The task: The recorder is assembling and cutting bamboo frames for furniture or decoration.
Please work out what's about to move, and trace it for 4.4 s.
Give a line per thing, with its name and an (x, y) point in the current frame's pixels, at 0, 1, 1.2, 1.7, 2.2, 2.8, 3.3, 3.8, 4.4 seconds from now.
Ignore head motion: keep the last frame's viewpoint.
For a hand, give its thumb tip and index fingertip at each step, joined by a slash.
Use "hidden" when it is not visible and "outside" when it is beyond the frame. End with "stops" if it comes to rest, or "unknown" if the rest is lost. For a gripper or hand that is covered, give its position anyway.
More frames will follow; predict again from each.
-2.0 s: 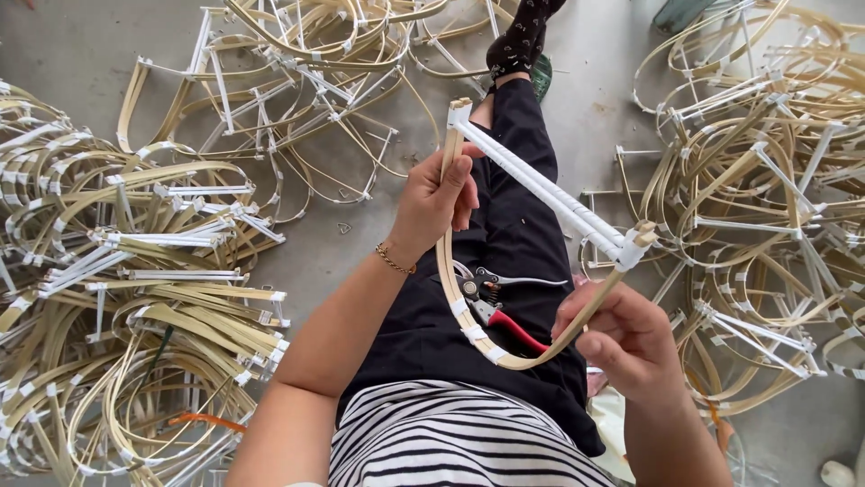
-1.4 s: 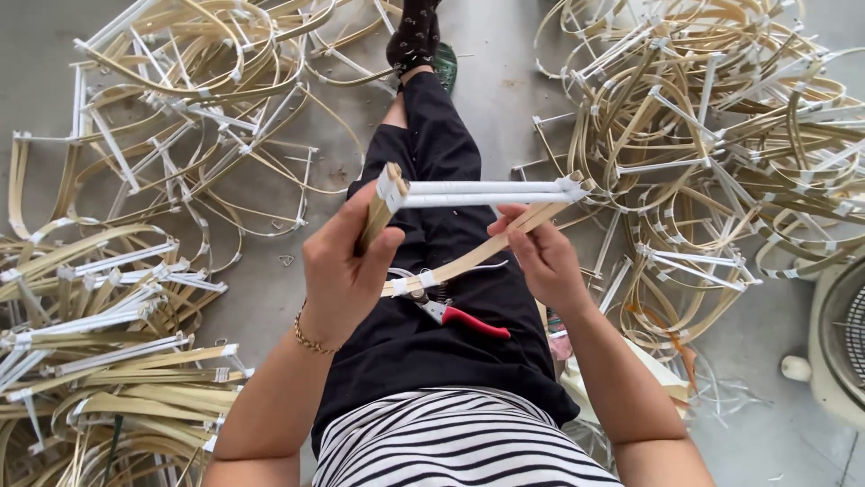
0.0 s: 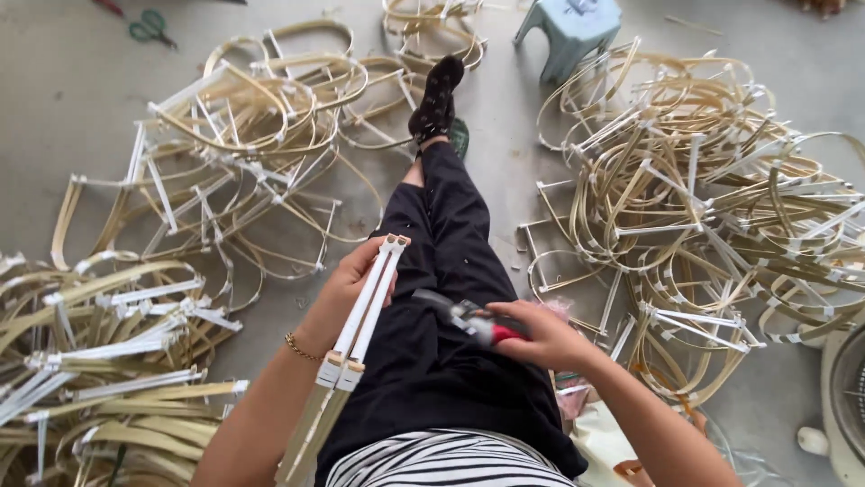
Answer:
U-shaped bamboo frame with white crossbar: (345, 352) (411, 411) (411, 406) (422, 390) (389, 355) (394, 315) (413, 396) (370, 381) (308, 279)
red-handled pruning shears: (473, 322) (483, 320) (480, 319) (465, 317) (458, 316) (491, 280) (483, 285) (518, 292) (464, 305)
left hand: (393, 268)/(409, 244) (414, 293)/(432, 283) (414, 289)/(430, 281) (416, 293)/(428, 294) (409, 294)/(424, 293) (351, 254)/(345, 222) (441, 316)/(449, 281) (421, 292)/(437, 300) (350, 232)/(367, 224)
right hand: (502, 355)/(488, 315) (482, 372)/(468, 334) (487, 369)/(472, 296) (480, 361)/(465, 294) (465, 346)/(455, 316) (478, 312)/(465, 287) (470, 333)/(455, 287) (505, 344)/(496, 296) (472, 348)/(469, 306)

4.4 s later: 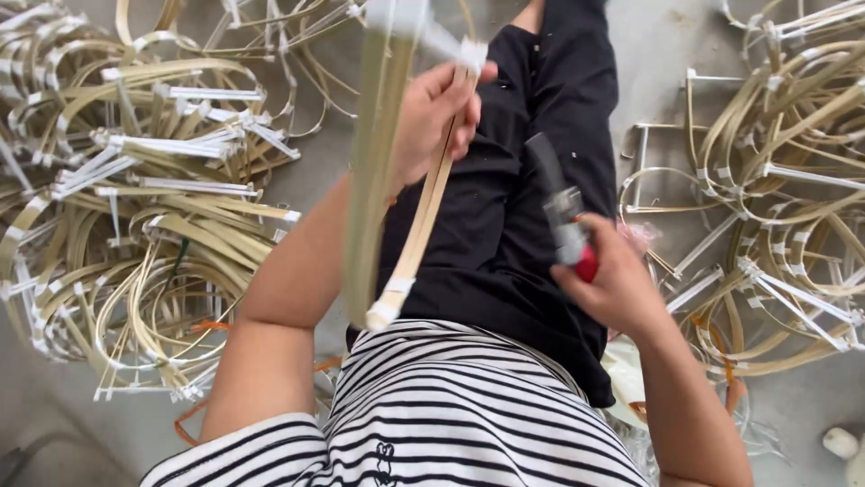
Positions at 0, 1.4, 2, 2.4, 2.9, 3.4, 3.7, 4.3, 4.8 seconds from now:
U-shaped bamboo frame with white crossbar: (403, 135) (388, 10) hidden hidden hidden hidden hidden hidden hidden
red-handled pruning shears: (565, 223) (501, 262) stops
U-shaped bamboo frame with white crossbar: hidden hidden hidden (753, 189) (564, 79) (588, 161) (584, 180) (593, 168) (563, 165)
left hand: (469, 90)/(492, 85) outside (498, 157)/(492, 111) (494, 154)/(485, 113) (466, 100)/(496, 129) (455, 141)/(458, 185) (442, 162)/(442, 207) (449, 150)/(458, 198) (486, 161)/(497, 156)
right hand: (557, 274)/(571, 227) (634, 227)/(637, 199) (599, 203)/(605, 201) (673, 194)/(688, 194) (522, 229)/(523, 200) (699, 200)/(661, 171) (695, 214)/(660, 209) (708, 212)/(675, 209) (641, 269)/(626, 247)

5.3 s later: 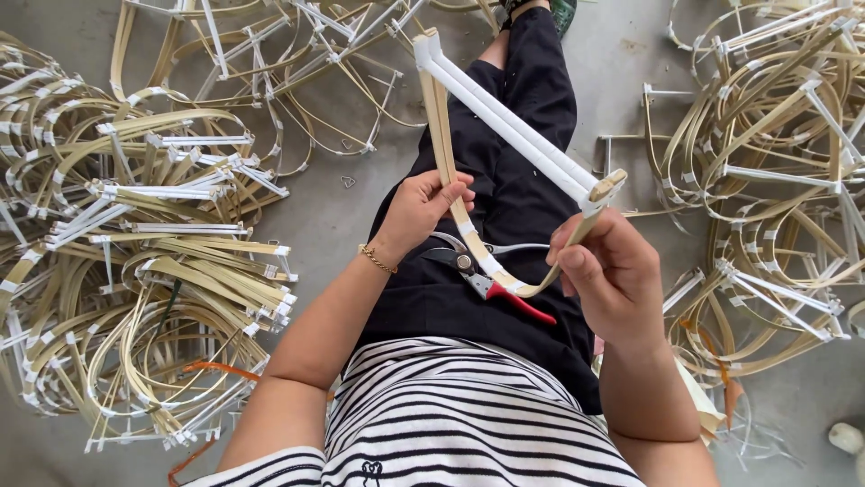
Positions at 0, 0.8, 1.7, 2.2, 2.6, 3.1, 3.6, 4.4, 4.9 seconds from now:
U-shaped bamboo frame with white crossbar: (514, 169) (495, 213) (539, 227) (510, 202) (541, 154) hidden hidden hidden hidden
U-shaped bamboo frame with white crossbar: (624, 169) (624, 169) (624, 169) (624, 169) (624, 169) (624, 169) (631, 144) (566, 123) (635, 148)
left hand: (458, 181)/(468, 175) (432, 138)/(445, 121) (503, 303)/(484, 230) (417, 120)/(427, 92) (464, 90)/(485, 111) (328, 14)/(350, 26) (498, 88)/(492, 68) (492, 102)/(501, 96) (528, 211)/(540, 136)
right hand: (568, 249)/(562, 243) (543, 270)/(536, 267) (597, 192)/(560, 169) (600, 186)/(577, 166) (597, 183)/(580, 170) (591, 213)/(608, 205) (652, 174)/(661, 173) (567, 227)/(589, 177) (631, 176)/(625, 148)

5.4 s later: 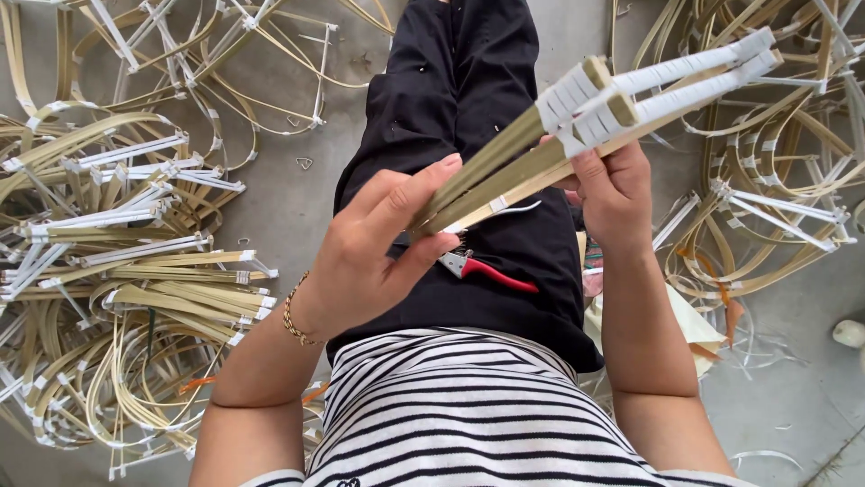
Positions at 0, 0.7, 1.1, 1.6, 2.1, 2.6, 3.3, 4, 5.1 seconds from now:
U-shaped bamboo frame with white crossbar: (581, 135) (528, 110) (512, 105) (587, 115) (555, 108) (520, 45) (590, 111) (587, 116) outside
dark gray cloth: hidden (589, 231) (601, 228) (498, 162) (580, 41) (527, 152) (494, 142) (497, 138) (627, 176)
left hand: (453, 233)/(450, 160) (495, 186)/(509, 174) (480, 190)/(499, 172) (478, 200)/(499, 164) (465, 214)/(485, 179) (435, 148)/(394, 95) (471, 201)/(489, 160) (473, 178)/(485, 157) (303, 5)/outside
right hand: (584, 146)/(571, 130) (609, 235)/(617, 229) (612, 225)/(615, 221) (518, 181)/(516, 155) (564, 99)/(561, 86) (530, 154)/(522, 135) (534, 144)/(529, 126) (497, 170)/(503, 137) (609, 183)/(631, 156)

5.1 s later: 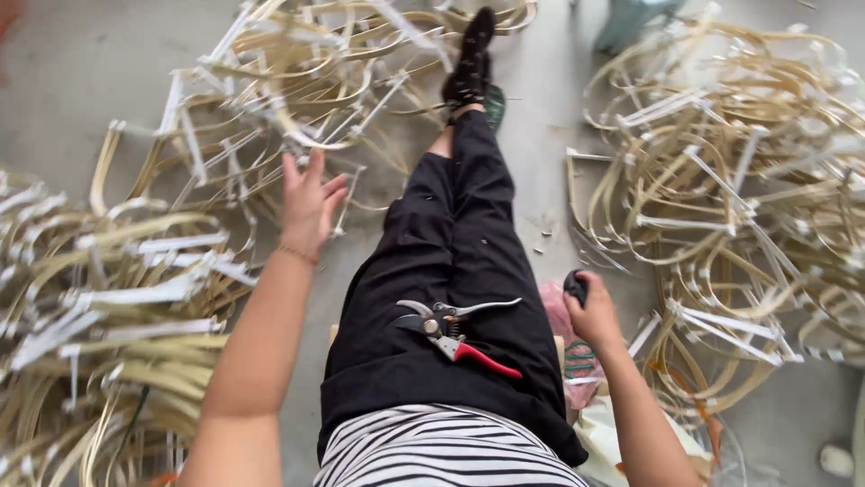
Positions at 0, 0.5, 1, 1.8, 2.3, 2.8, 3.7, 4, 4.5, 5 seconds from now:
dark gray cloth: (576, 287) (562, 317) (555, 325) (555, 325) (555, 325) (555, 325) (555, 325) (555, 325) (562, 319) (569, 314)
U-shaped bamboo frame with white crossbar: hidden hidden hidden (658, 211) (552, 147) (489, 152) (597, 209) (596, 229) (535, 289) (531, 274)
left hand: (323, 160)/(310, 150) (443, 236)/(429, 191) (434, 235)/(425, 199) (433, 248)/(423, 216) (490, 223)/(504, 234) (454, 210)/(468, 206) (487, 266)/(491, 229) (480, 261)/(489, 225) (512, 269)/(527, 274) (526, 262)/(538, 258)
right hand: (564, 294)/(578, 272) (550, 323)/(551, 311) (588, 233)/(599, 226) (596, 238)/(602, 236) (574, 271)/(628, 216) (544, 304)/(529, 248) (573, 240)/(573, 235) (582, 240)/(577, 231) (588, 233)/(599, 200) (573, 316)/(581, 315)

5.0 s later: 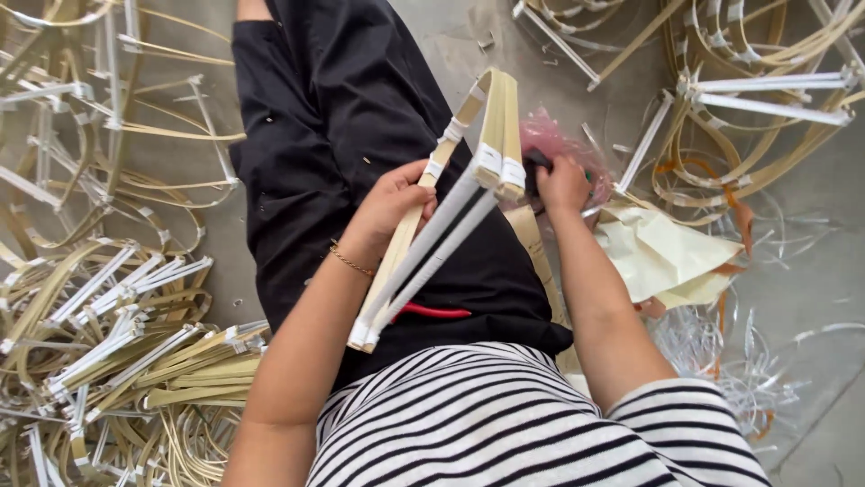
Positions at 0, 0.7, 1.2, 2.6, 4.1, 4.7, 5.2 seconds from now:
dark gray cloth: (535, 170) (463, 145) (487, 156) (431, 149) (465, 121) (484, 135) (529, 18)
U-shaped bamboo frame with white crossbar: (446, 203) (425, 188) (440, 185) (451, 161) (444, 72) (485, 95) (510, 100)
left hand: (432, 192)/(451, 170) (430, 185)/(442, 154) (432, 183)/(446, 154) (428, 185)/(443, 164) (434, 181)/(444, 169) stops
right hand: (541, 169)/(552, 161) (444, 162)/(443, 145) (486, 117)/(477, 105) (430, 154)/(458, 109) (447, 128)/(452, 121) (461, 89)/(485, 61) (498, 24)/(519, 5)

